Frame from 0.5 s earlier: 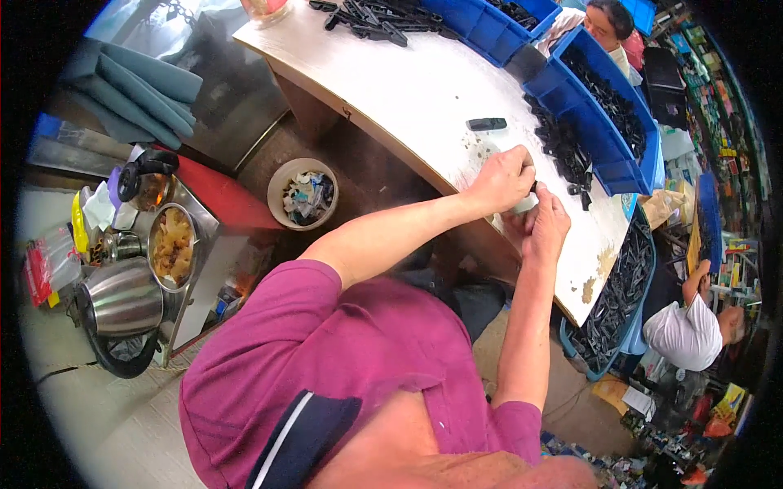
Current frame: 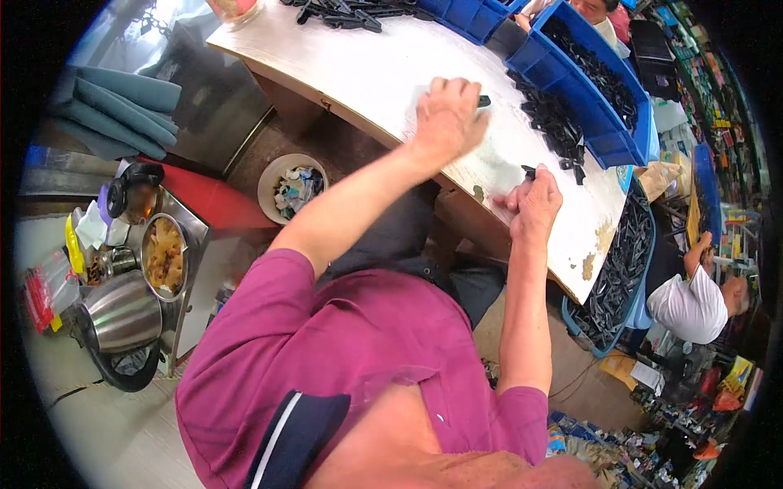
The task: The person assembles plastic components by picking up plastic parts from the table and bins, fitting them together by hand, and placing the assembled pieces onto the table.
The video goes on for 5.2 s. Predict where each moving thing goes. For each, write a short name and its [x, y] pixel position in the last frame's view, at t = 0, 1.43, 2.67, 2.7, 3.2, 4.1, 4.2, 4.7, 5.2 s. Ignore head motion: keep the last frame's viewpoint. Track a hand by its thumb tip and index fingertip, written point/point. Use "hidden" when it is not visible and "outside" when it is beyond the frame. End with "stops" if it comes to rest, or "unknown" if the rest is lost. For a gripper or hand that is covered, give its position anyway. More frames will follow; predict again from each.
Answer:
long black plastic housing: hidden [552, 187] [480, 103] [480, 104] [480, 104] [529, 171] [535, 178] [542, 193] hidden
small black plastic clip: hidden hidden hidden hidden [528, 173] [549, 179] [547, 179] [549, 190] hidden
left hand: [491, 111]/[482, 97] [382, 38]/[384, 19] [477, 112]/[477, 95] [482, 121]/[483, 102] [520, 175]/[524, 170] [518, 163]/[511, 160] [523, 168]/[516, 167] [540, 178]/[531, 181] [402, 35]/[411, 24]
right hand: [541, 165]/[527, 178] [573, 190]/[555, 196] [584, 179]/[583, 186] [582, 177]/[580, 184] [537, 170]/[527, 176] [560, 184]/[543, 190] [559, 185]/[541, 189] [557, 192]/[544, 197] [600, 208]/[583, 214]

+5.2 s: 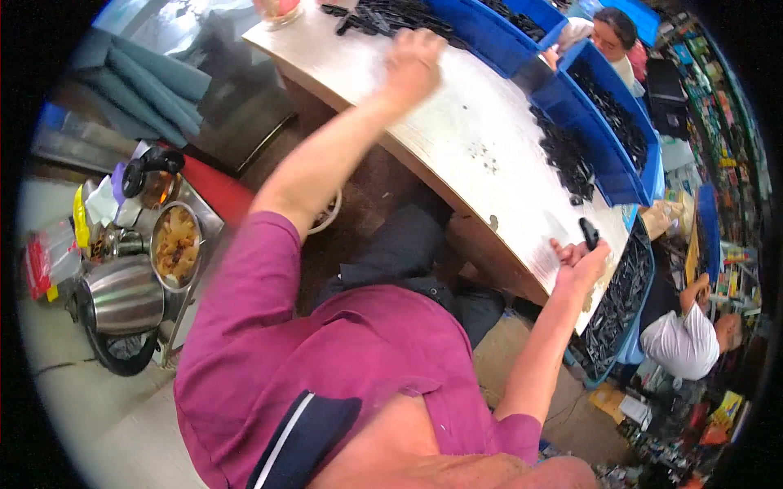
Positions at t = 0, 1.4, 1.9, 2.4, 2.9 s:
long black plastic housing: [589, 233] [484, 125] [484, 125] [484, 125] [496, 127]
small black plastic clip: hidden [557, 203] [553, 205] [539, 194] [543, 203]
left hand: [435, 60]/[444, 51] [545, 197]/[556, 183] [550, 199]/[546, 192] [537, 183]/[536, 184] [501, 136]/[491, 115]
right hand: [602, 243]/[587, 248] [563, 207]/[556, 214] [563, 199]/[544, 207] [548, 193]/[536, 202] [556, 198]/[539, 211]

